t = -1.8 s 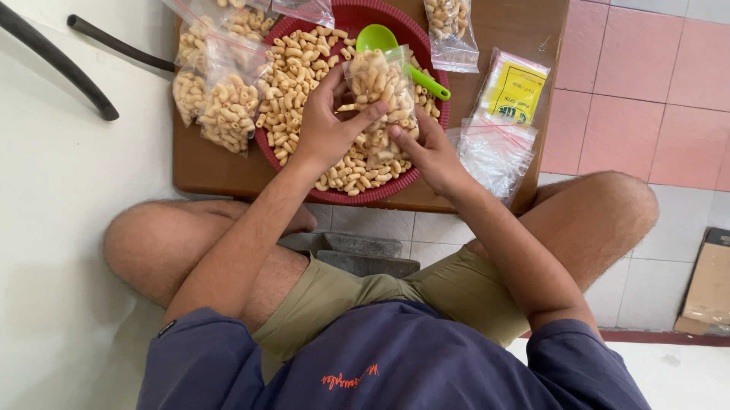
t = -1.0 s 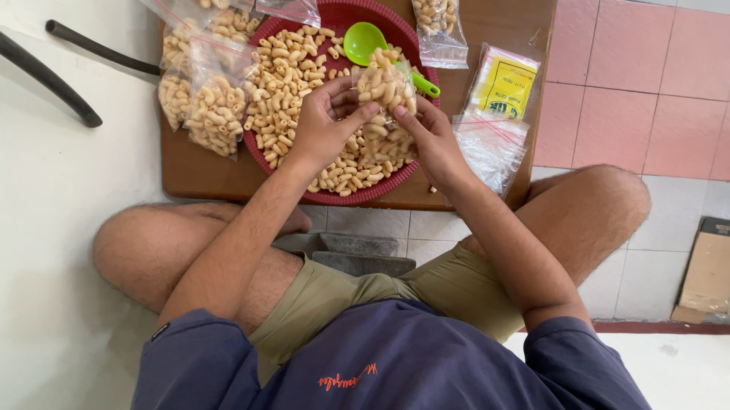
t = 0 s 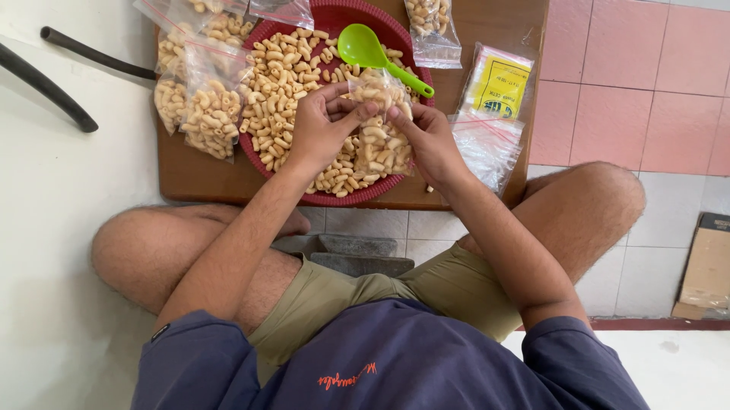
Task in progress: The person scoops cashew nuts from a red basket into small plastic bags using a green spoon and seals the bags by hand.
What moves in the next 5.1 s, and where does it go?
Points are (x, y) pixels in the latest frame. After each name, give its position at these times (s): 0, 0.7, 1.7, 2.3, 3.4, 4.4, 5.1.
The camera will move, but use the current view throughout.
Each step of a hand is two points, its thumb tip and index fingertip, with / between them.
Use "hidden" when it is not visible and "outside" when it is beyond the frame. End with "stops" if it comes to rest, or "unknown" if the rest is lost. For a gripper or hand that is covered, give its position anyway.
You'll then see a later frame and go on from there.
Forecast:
clear zip bag of cashews: (383, 123) (383, 121) (384, 128) (388, 135) (401, 113) (391, 117) (391, 120)
left hand: (376, 106)/(360, 84) (373, 103)/(364, 84) (360, 95)/(356, 86) (367, 102)/(360, 90) (382, 97)/(383, 97) (392, 109)/(395, 104) (391, 108)/(396, 105)
right hand: (385, 107)/(381, 117) (404, 91)/(389, 107) (392, 102)/(385, 118) (402, 96)/(398, 116) (393, 109)/(394, 92) (403, 106)/(403, 103) (402, 109)/(405, 108)

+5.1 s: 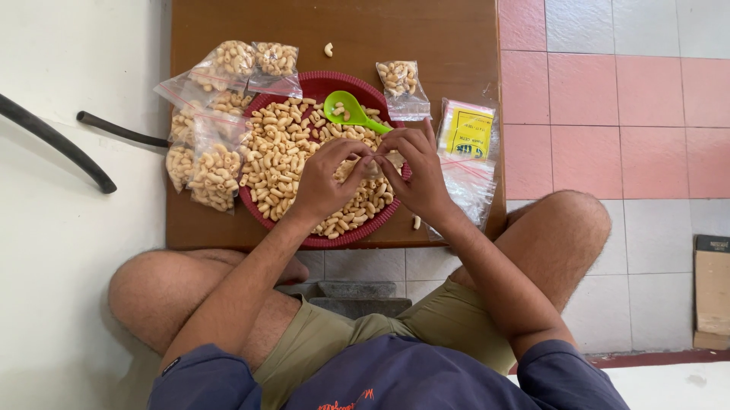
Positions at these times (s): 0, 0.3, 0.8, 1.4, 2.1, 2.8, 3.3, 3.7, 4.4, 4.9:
clear zip bag of cashews: (367, 166) (366, 161) (370, 158) (370, 154) (369, 149) (395, 99) (378, 63) stops
clear zip bag: hidden hidden hidden hidden hidden hidden hidden (453, 191) (341, 160) (323, 152)
left hand: (367, 156)/(372, 154) (361, 148)/(361, 147) (355, 145)/(356, 145) (351, 141)/(352, 143) (348, 137)/(350, 139) (298, 116)/(301, 117) (275, 115)/(277, 114) (277, 116)/(277, 114) (324, 164)/(327, 122) (320, 159)/(311, 153)
right hand: (378, 157)/(380, 156) (385, 150)/(384, 150) (391, 144)/(390, 141) (399, 135)/(394, 136) (402, 135)/(400, 135) (418, 90)/(408, 83) (443, 152)/(438, 138) (446, 200)/(457, 181) (346, 176)/(349, 171) (341, 158)/(326, 140)

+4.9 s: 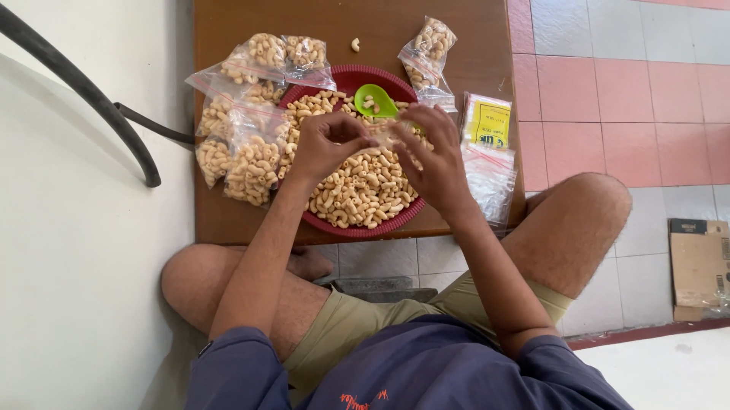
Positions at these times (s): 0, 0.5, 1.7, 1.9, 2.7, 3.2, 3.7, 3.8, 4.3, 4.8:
clear zip bag: (382, 137) (366, 139) (365, 137) (338, 129) (323, 125) (332, 142) (324, 143) (325, 143) (341, 141) (343, 138)
green plastic spoon: (383, 107) (383, 107) (383, 107) (385, 107) (389, 107) (393, 107) (378, 119) (378, 119) (382, 82) (377, 85)
left hand: (380, 143)/(371, 137) (380, 173)/(374, 115) (365, 145)/(366, 114) (354, 132)/(345, 105) (331, 98)/(320, 81) (356, 117)/(346, 105) (349, 117)/(340, 100) (349, 116)/(339, 102) (367, 124)/(354, 111) (369, 127)/(358, 108)
right hand: (397, 143)/(387, 124) (400, 154)/(398, 144) (393, 147)/(385, 137) (426, 140)/(423, 126) (430, 132)/(420, 111) (424, 128)/(416, 111) (403, 128)/(392, 116) (404, 132)/(392, 115) (422, 114)/(414, 92) (428, 117)/(418, 97)

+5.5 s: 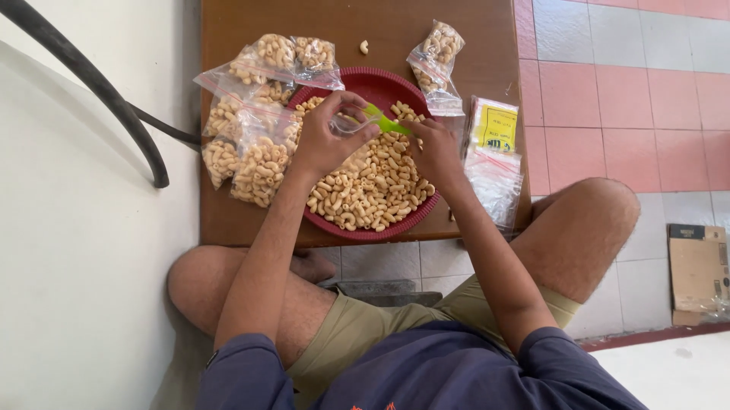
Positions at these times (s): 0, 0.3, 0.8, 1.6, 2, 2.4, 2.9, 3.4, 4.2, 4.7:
clear zip bag: (352, 139) (352, 141) (354, 142) (355, 139) (354, 137) (349, 131) (347, 135) (352, 134) (348, 136) (337, 128)
green plastic spoon: (386, 123) (392, 116) (390, 83) (387, 92) (403, 79) (382, 121) (396, 95) (392, 80) (405, 84) (382, 131)
left hand: (380, 132)/(367, 108) (378, 130)/(365, 112) (379, 130)/(369, 116) (383, 133)/(368, 109) (381, 135)/(362, 110) (377, 134)/(353, 103) (375, 128)/(356, 105) (379, 131)/(359, 110) (374, 129)/(356, 109) (359, 116)/(343, 100)
right hand: (409, 138)/(399, 124) (419, 137)/(410, 121) (437, 117)/(429, 95) (442, 123)/(429, 99) (439, 112)/(429, 93) (406, 139)/(393, 124) (438, 126)/(425, 104) (449, 120)/(436, 94) (449, 114)/(436, 97) (415, 144)/(399, 128)

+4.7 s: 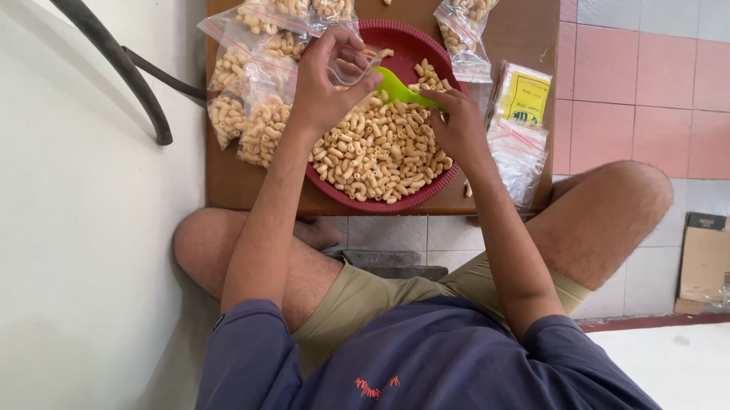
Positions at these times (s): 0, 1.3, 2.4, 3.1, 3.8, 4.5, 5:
green plastic spoon: (401, 92) (419, 55) (412, 28) (400, 86) (412, 29) (396, 83) (414, 53)
left hand: (380, 72)/(363, 52) (376, 73)/(359, 51) (390, 88)/(367, 61) (379, 80)/(365, 55) (390, 88)/(370, 62) (375, 76)/(360, 52) (380, 79)/(364, 54)
right hand: (436, 109)/(420, 90) (457, 79)/(443, 57) (471, 74)/(463, 48) (433, 104)/(421, 85) (472, 73)/(463, 45) (430, 104)/(417, 86) (453, 90)/(444, 66)

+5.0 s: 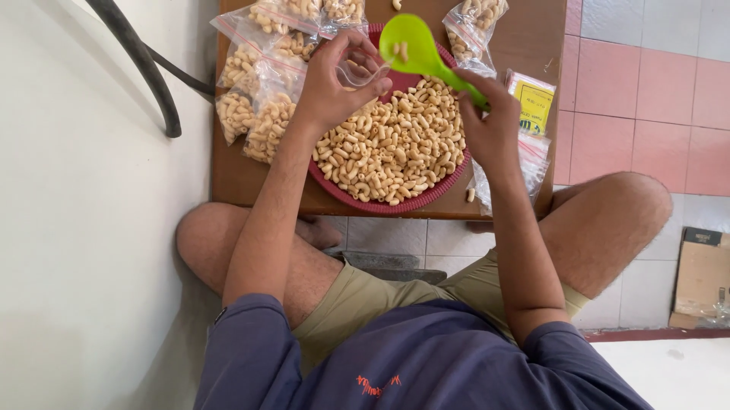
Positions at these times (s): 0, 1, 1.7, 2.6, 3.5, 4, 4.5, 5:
green plastic spoon: (424, 57) (398, 85) (436, 41) (446, 63) (431, 41) (413, 39) (440, 60) (412, 89)
left hand: (391, 80)/(376, 56) (392, 86)/(374, 55) (401, 92)/(383, 61) (397, 91)/(381, 60) (401, 92)/(383, 61) (400, 85)/(383, 57) (397, 91)/(381, 62) (398, 93)/(382, 61)
right hand: (461, 95)/(453, 70) (429, 108)/(415, 87) (482, 85)/(467, 51) (480, 97)/(470, 72) (484, 89)/(469, 54) (473, 91)/(460, 55) (473, 97)/(464, 73) (441, 121)/(430, 99)

